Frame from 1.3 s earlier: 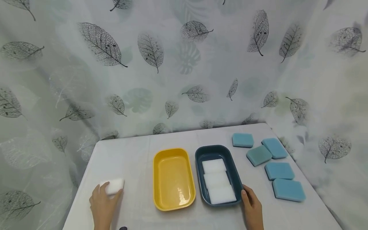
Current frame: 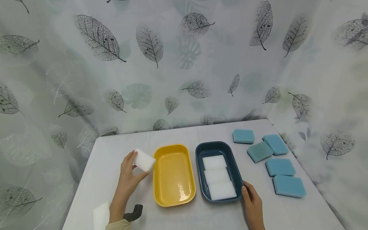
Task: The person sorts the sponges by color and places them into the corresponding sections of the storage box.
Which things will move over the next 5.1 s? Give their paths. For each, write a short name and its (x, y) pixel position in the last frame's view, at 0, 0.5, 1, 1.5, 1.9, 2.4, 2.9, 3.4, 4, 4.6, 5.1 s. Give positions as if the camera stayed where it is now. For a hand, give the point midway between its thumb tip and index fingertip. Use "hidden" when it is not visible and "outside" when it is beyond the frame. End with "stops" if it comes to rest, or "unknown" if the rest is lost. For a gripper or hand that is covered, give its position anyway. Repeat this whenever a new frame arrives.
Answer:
white sponge: (144, 160) (160, 156) (177, 156) (201, 160) (220, 167) (227, 176) (230, 178) stops
left hand: (144, 163) (160, 159) (177, 158) (202, 162) (221, 168) (229, 177) (232, 180) (233, 182) (233, 183) (227, 181) (190, 172)

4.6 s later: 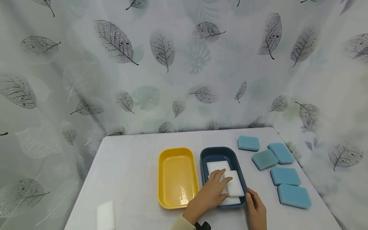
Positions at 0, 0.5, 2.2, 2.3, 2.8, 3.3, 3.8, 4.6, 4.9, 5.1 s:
white sponge: (106, 216) (106, 216) (106, 216) (106, 216) (109, 213) (119, 204) (133, 191) (169, 174) (190, 170) (202, 169)
left hand: (232, 186) (195, 174) unknown

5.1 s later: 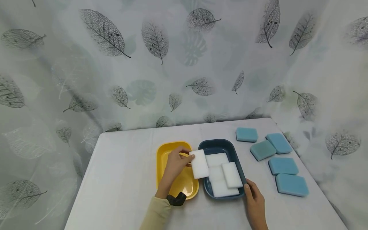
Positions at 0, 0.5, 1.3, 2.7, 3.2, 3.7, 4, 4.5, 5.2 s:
white sponge: (199, 164) (213, 168) stops
blue sponge: (292, 185) (292, 185) (292, 185) (292, 185) (292, 185) (292, 185) (292, 185) (289, 188) (261, 170)
left hand: (195, 154) (209, 158) (211, 158) (192, 156) (156, 169) (159, 180) stops
right hand: (247, 180) (247, 181) (247, 181) (248, 181) (270, 181) (295, 187) (295, 192) (292, 191) (264, 174)

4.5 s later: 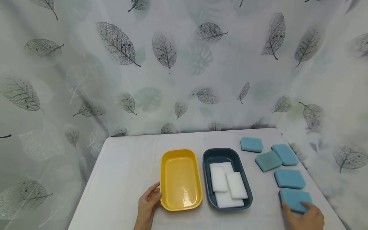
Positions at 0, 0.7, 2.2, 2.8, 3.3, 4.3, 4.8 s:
blue sponge: (296, 200) (267, 180) (180, 174) (172, 172) (172, 170) stops
right hand: (299, 204) (270, 184) (183, 180) (175, 177) (175, 174) (179, 169) (198, 154)

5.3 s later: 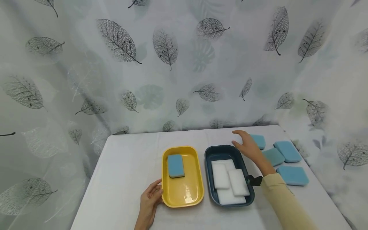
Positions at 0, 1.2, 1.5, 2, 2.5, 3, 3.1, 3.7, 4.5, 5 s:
blue sponge: (257, 141) (253, 140) (253, 140) (249, 134) (233, 132) (218, 139) (212, 142) (194, 151) (187, 160) (188, 165)
right hand: (234, 137) (252, 142) (253, 142) (249, 135) (235, 134) (221, 142) (216, 145) (197, 158) (190, 165) (191, 170)

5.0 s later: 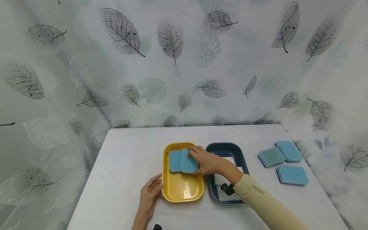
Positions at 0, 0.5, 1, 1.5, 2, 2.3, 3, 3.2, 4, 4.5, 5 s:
blue sponge: (189, 161) (185, 172) (178, 182) (176, 185) (177, 184) (176, 183) (178, 186) stops
right hand: (192, 167) (188, 178) (182, 187) (180, 189) (180, 189) (179, 188) (177, 174) (178, 175) (198, 163) (224, 154) (252, 149)

